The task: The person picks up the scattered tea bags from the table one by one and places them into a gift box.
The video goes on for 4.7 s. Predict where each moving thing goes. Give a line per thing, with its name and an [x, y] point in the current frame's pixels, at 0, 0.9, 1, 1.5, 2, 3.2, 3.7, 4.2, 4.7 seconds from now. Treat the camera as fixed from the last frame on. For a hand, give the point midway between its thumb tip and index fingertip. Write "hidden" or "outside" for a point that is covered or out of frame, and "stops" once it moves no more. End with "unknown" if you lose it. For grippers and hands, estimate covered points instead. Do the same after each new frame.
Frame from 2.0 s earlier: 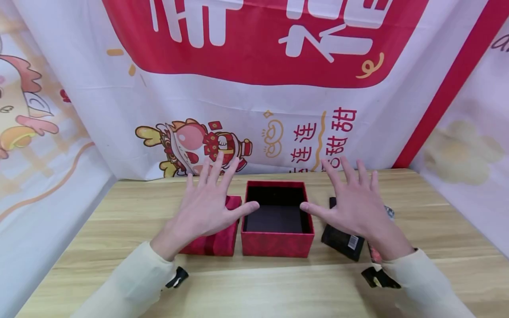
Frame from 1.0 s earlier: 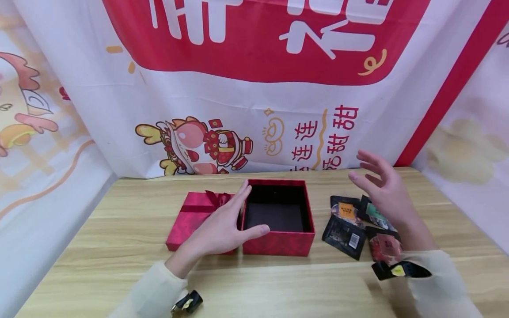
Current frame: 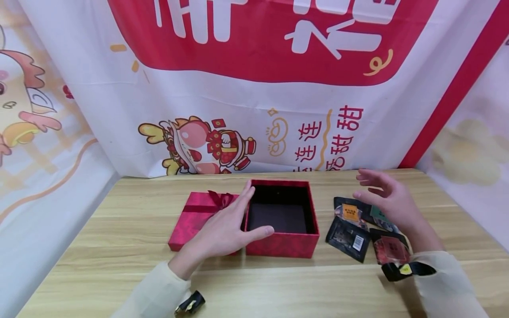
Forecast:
black tea bag with orange label: [350, 212] [349, 211] [348, 211] [349, 209] [349, 209] [347, 194] [337, 181] [316, 182] [291, 197]
right hand: [352, 180] [345, 205] [345, 206] [347, 207] [348, 209] [342, 194] [333, 183] [313, 184] [290, 198]

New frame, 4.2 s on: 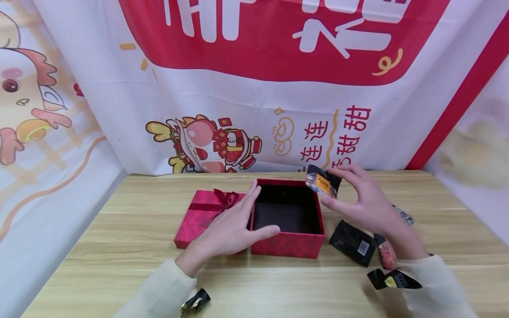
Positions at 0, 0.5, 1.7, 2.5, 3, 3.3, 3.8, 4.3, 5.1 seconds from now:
black tea bag with orange label: [323, 182] [297, 196] [291, 211] [294, 224] stops
black tea bag with green label: [399, 216] [399, 216] [399, 216] [399, 216] [399, 216] [399, 216] [399, 216] [389, 216] [387, 214]
right hand: [320, 184] [296, 197] [289, 211] [301, 196] [339, 181] [358, 182] [379, 194] [382, 208] [379, 213]

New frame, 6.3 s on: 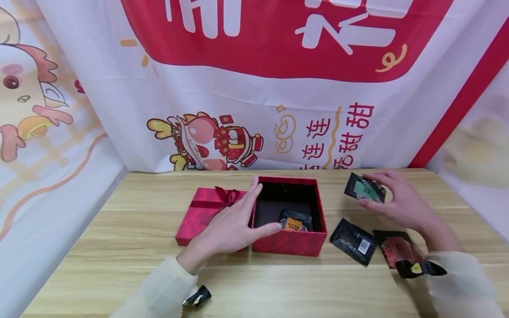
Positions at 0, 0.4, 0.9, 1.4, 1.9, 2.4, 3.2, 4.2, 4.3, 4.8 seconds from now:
black tea bag with green label: [365, 189] [344, 189] [323, 189] [302, 200] [297, 207] [296, 209] [297, 206] [296, 217] stops
right hand: [356, 188] [335, 185] [315, 188] [294, 199] [289, 206] [289, 208] [290, 205] [322, 186] [330, 184] [339, 201]

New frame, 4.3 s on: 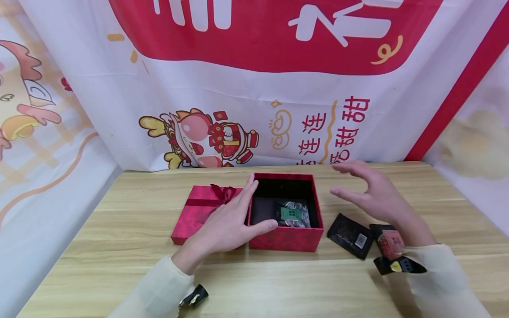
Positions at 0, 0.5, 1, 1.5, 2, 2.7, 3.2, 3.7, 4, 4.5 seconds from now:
black tea bag with barcode: [351, 236] [351, 236] [351, 236] [351, 236] [347, 229] [345, 223] [348, 202] [346, 182] [331, 180] [306, 184]
right hand: [326, 179] [335, 196] [336, 195] [335, 214] [335, 220] [335, 221] [341, 202] [338, 182] [323, 180] [297, 185]

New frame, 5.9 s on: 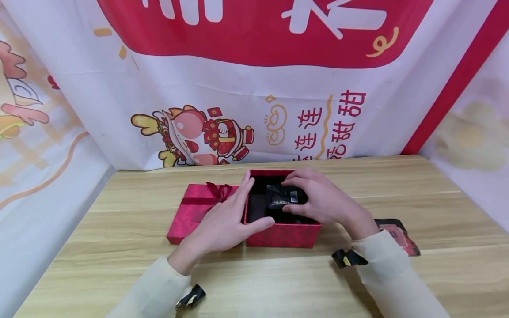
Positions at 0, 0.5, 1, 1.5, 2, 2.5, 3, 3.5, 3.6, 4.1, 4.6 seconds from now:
black tea bag with barcode: [285, 198] [284, 210] stops
black tea bag with red label: [399, 238] [399, 238] [399, 238] [399, 238] [399, 238] [394, 240] [381, 227] [375, 221] stops
right hand: [280, 196] [279, 197] [290, 184] [332, 184] [369, 203] [381, 222] [368, 213] [372, 218] stops

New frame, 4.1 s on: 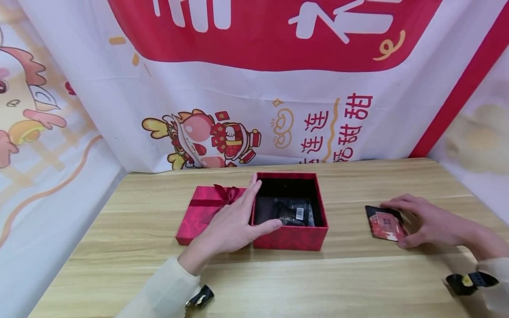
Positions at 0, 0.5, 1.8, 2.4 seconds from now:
black tea bag with red label: [387, 223] [385, 222] [348, 180] [304, 182]
right hand: [383, 223] [383, 222] [346, 182] [304, 182]

